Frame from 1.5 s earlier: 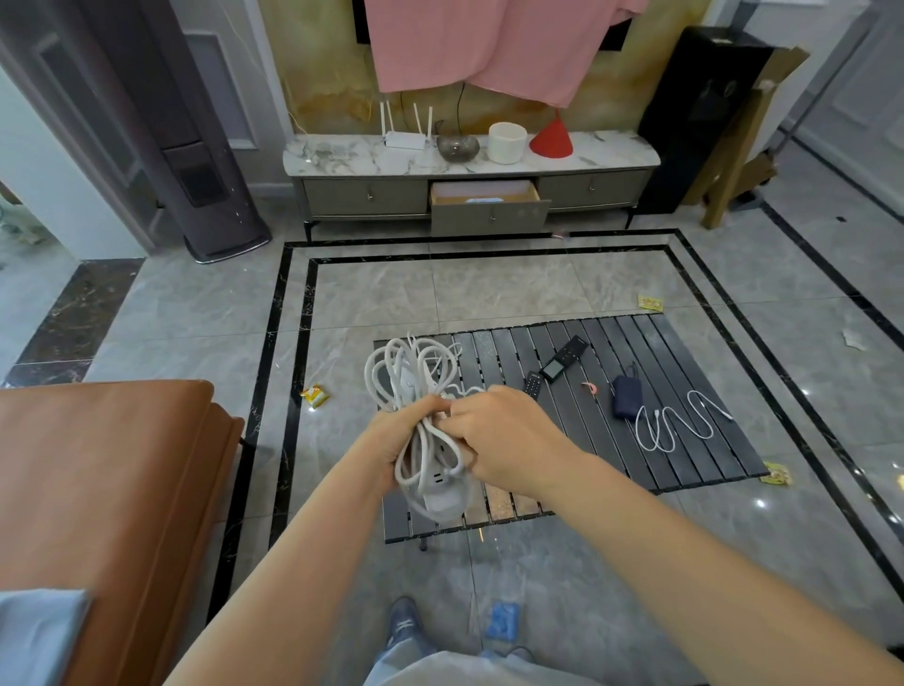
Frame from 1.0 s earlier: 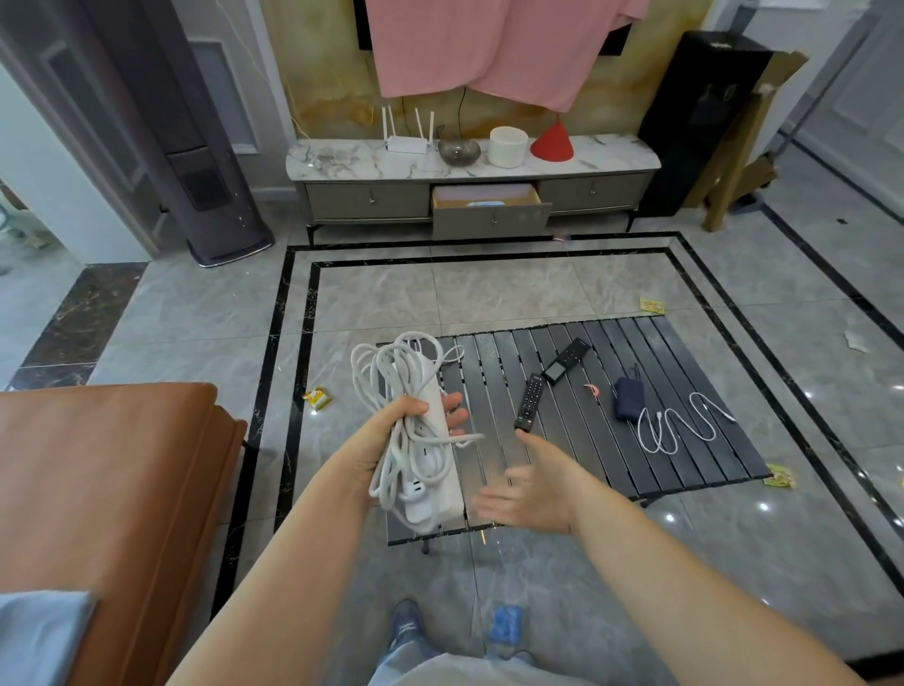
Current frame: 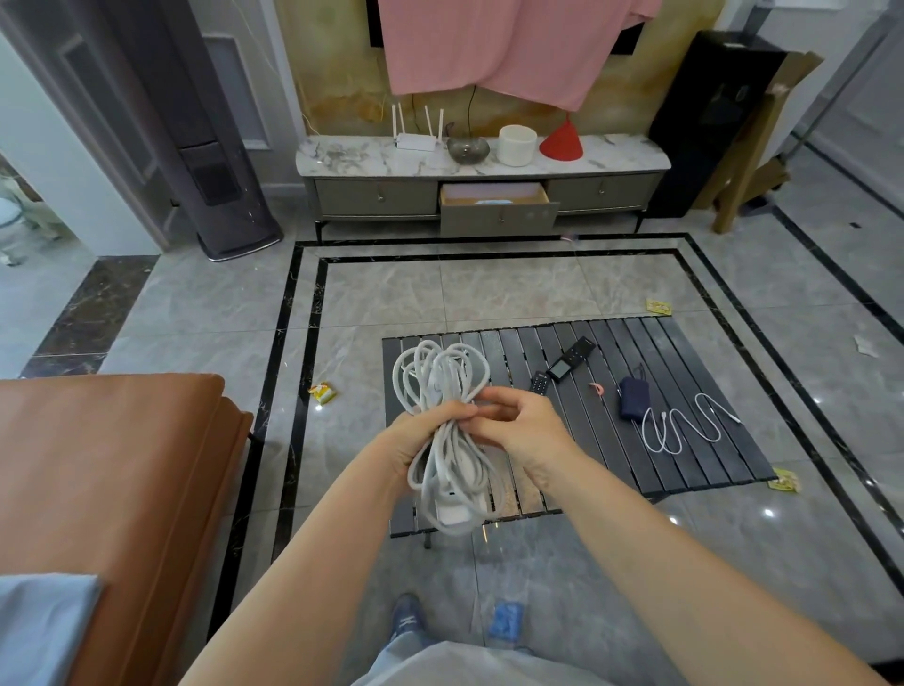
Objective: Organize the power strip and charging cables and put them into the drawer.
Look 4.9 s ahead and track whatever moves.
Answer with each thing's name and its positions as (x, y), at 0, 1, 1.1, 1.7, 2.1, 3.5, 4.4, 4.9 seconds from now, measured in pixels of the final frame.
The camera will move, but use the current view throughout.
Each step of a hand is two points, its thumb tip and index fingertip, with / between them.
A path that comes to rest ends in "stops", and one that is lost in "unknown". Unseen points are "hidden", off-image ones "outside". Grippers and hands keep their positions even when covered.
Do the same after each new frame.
white power strip with cord: (449, 431) (463, 426) (464, 429) (456, 466) (410, 419) (415, 390) (428, 438) (455, 434)
left hand: (484, 410)/(483, 411) (494, 405)/(487, 408) (494, 412)/(489, 412) (481, 464)/(488, 439) (418, 394)/(432, 384) (421, 367)/(419, 366) (462, 430)/(456, 422) (483, 422)/(479, 417)
right hand: (459, 426)/(461, 399) (473, 421)/(499, 358) (479, 423)/(494, 370) (458, 380)/(453, 376) (505, 377)/(496, 385) (520, 468)/(506, 428) (516, 395)/(497, 354) (484, 372)/(502, 321)

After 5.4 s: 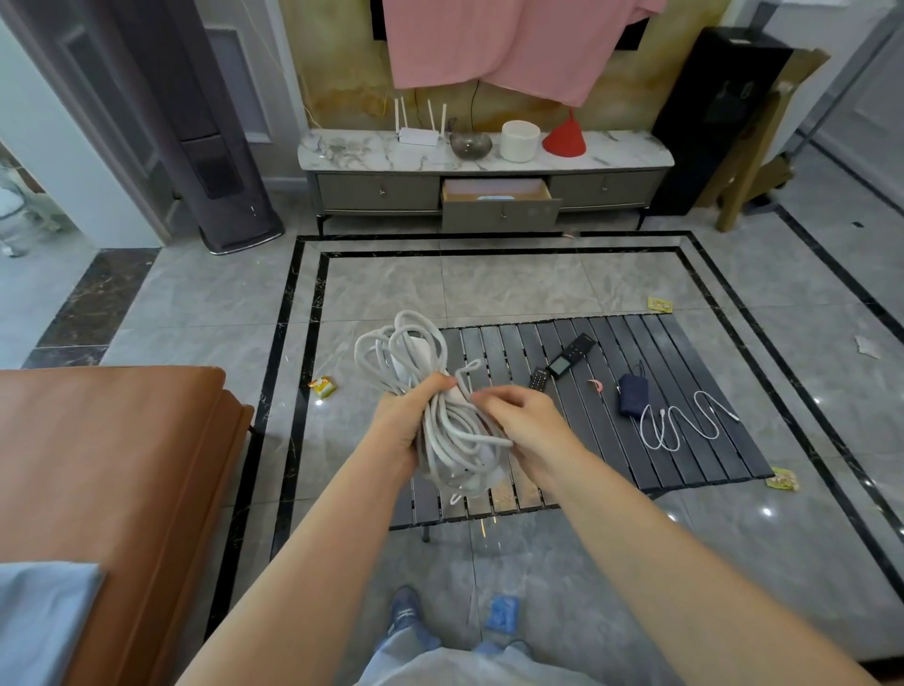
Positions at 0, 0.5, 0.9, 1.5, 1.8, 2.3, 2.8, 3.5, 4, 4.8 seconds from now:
white power strip with cord: (441, 402) (451, 404) (454, 402) (468, 420) (445, 409) (471, 420) (422, 388) (428, 388) (433, 390) (431, 374)
left hand: (461, 385)/(453, 386) (476, 386)/(476, 383) (481, 374)/(489, 391) (499, 398)/(499, 413) (476, 393)/(469, 401) (505, 409)/(499, 397) (436, 366)/(430, 368) (448, 359)/(435, 361) (463, 364)/(462, 381) (441, 352)/(450, 371)
right hand: (470, 399)/(471, 396) (474, 380)/(471, 366) (465, 387)/(471, 347) (511, 378)/(500, 388) (499, 371)/(521, 396) (491, 340)/(482, 361) (514, 400)/(492, 394) (463, 382)/(443, 375) (453, 415)/(433, 408) (504, 428)/(481, 473)

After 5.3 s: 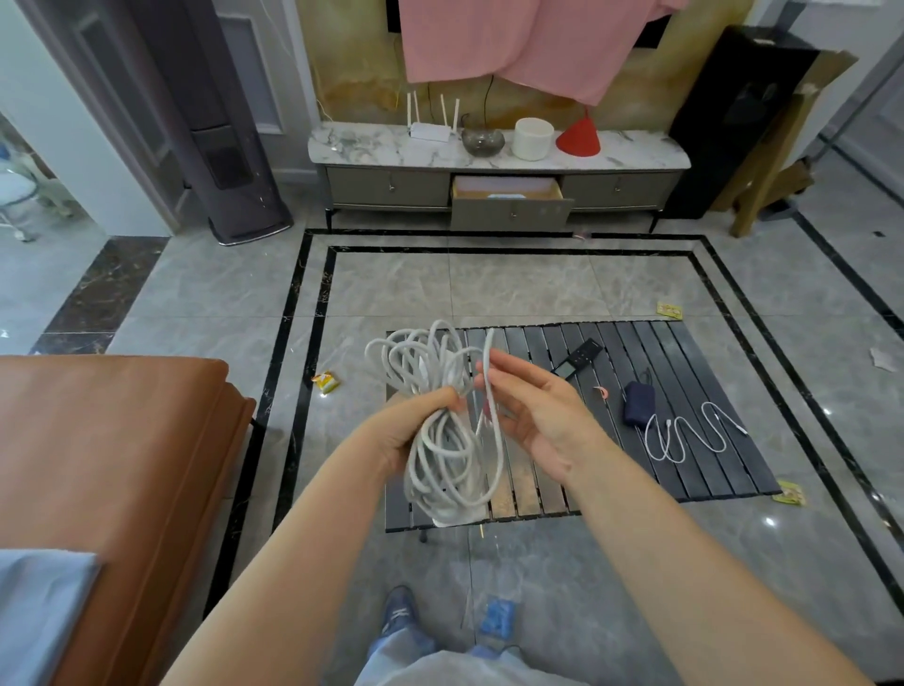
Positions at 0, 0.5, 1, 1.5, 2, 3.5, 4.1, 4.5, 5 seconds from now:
white power strip with cord: (442, 421) (452, 418) (455, 414) (435, 391) (442, 384) (452, 405) (453, 428) (440, 411) (434, 413)
left hand: (467, 412)/(466, 418) (484, 405)/(484, 397) (480, 409)/(474, 410) (452, 377)/(444, 388) (473, 354)/(460, 360) (485, 377)/(479, 380) (483, 423)/(476, 424) (465, 392)/(464, 395) (470, 390)/(450, 387)
right hand: (485, 378)/(480, 356) (481, 391)/(469, 376) (517, 357)/(498, 336) (520, 368)/(500, 388) (468, 384)/(457, 377) (470, 401)/(456, 383) (532, 373)/(524, 368) (512, 399)/(493, 386) (470, 419)/(448, 422)

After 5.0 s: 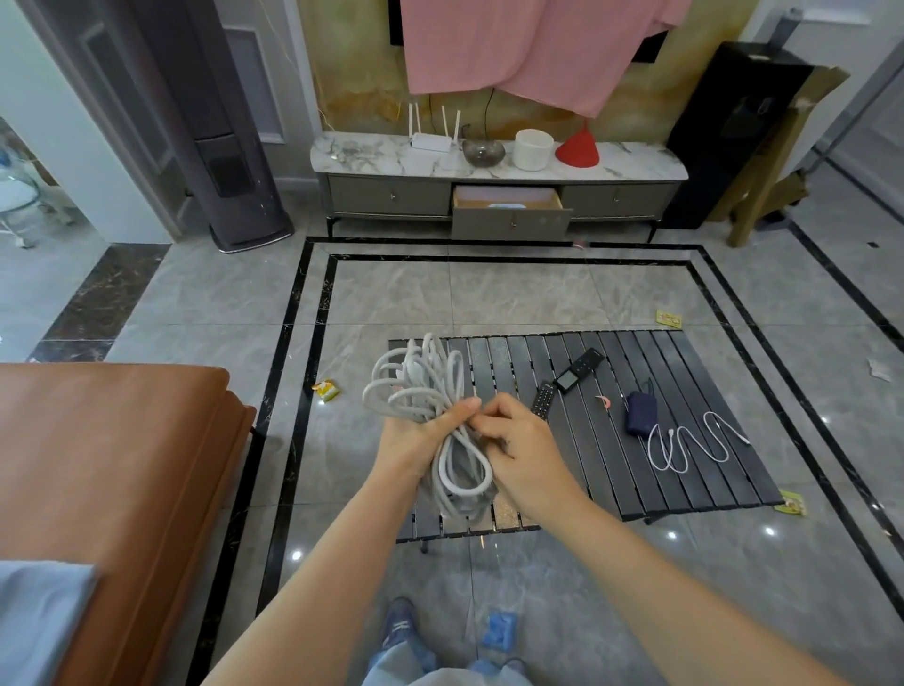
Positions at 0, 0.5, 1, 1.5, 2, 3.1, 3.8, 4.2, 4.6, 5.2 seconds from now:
white power strip with cord: (444, 424) (416, 435) (436, 423) (457, 439) (511, 440) (485, 426) (478, 427) stops
left hand: (480, 402)/(458, 399) (430, 410)/(423, 409) (455, 417)/(446, 400) (487, 423)/(469, 414) (560, 416)/(534, 413) (477, 412)/(476, 413) (472, 414)/(466, 412) (470, 412)/(464, 407) (522, 412)/(528, 412) (628, 425)/(631, 429)
right hand: (479, 431)/(458, 434) (462, 436)/(437, 419) (397, 474)/(426, 426) (414, 474)/(459, 433) (491, 464)/(511, 434) (478, 433)/(503, 424) (476, 418)/(507, 407) (499, 413)/(511, 404) (536, 415)/(537, 407) (638, 436)/(630, 434)

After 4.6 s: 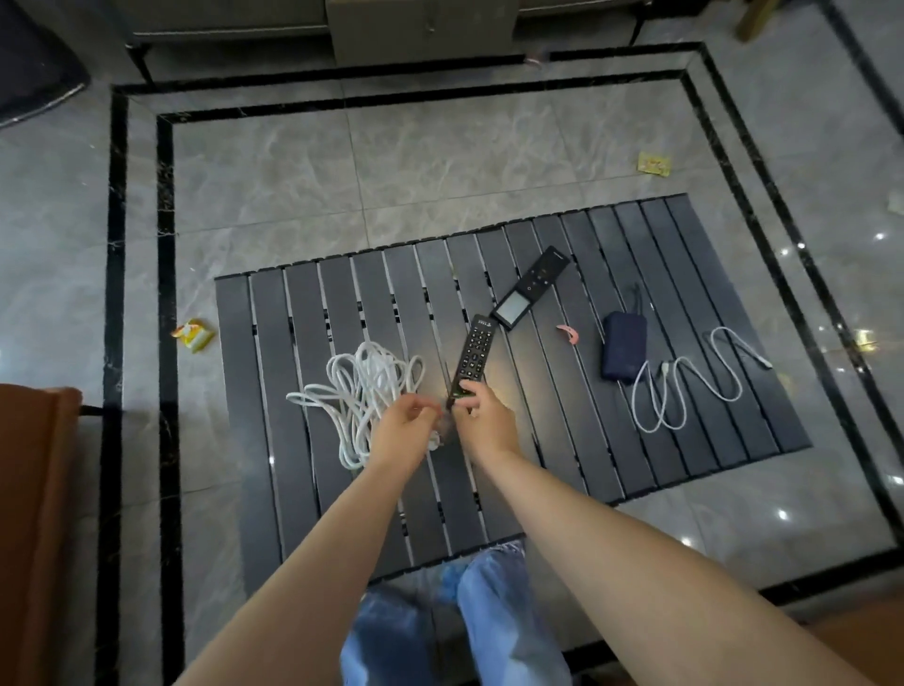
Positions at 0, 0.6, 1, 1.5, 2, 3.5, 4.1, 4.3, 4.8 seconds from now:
thin white charging cable: (692, 379) (692, 379) (692, 379) (699, 371) (725, 347) (647, 405) (669, 364) (651, 391) (629, 354)
left hand: (429, 410)/(440, 408) (611, 401)/(614, 407) (621, 402)/(622, 409) (613, 391)/(615, 397) (645, 377)/(639, 384) (777, 279)/(794, 337) (860, 132)/(862, 310) outside (802, 356)/(812, 427)
right hand: (456, 406)/(460, 383) (625, 410)/(612, 403) (626, 420)/(621, 413) (663, 405)/(655, 396) (751, 369)/(746, 355) outside outside outside/(864, 442) outside/(873, 297)

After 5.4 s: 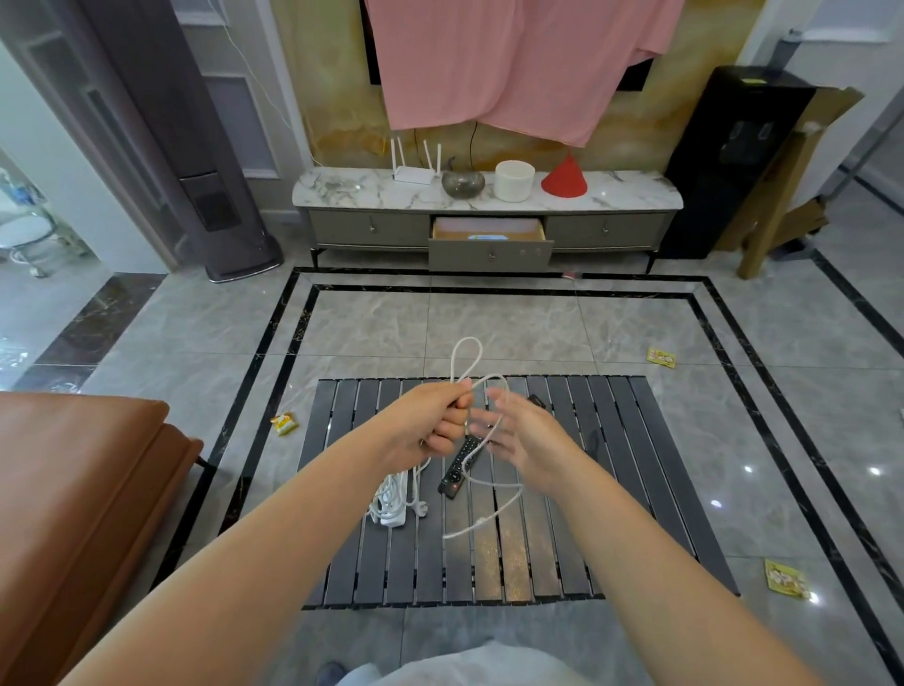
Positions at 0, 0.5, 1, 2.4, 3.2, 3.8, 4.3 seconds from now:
thin white charging cable: (477, 424) (476, 423) (433, 399) (461, 400) (432, 402) (413, 407) (430, 406)
left hand: (470, 380)/(461, 404) (484, 424)/(470, 453) (444, 382)/(455, 414) (462, 397)/(464, 419) (446, 380)/(446, 414) (428, 384)/(426, 409) (436, 392)/(450, 404)
right hand: (490, 403)/(480, 395) (484, 388)/(482, 385) (504, 428)/(487, 452) (490, 414)/(495, 403) (506, 389)/(502, 393) (457, 426)/(461, 429) (461, 399)/(468, 398)

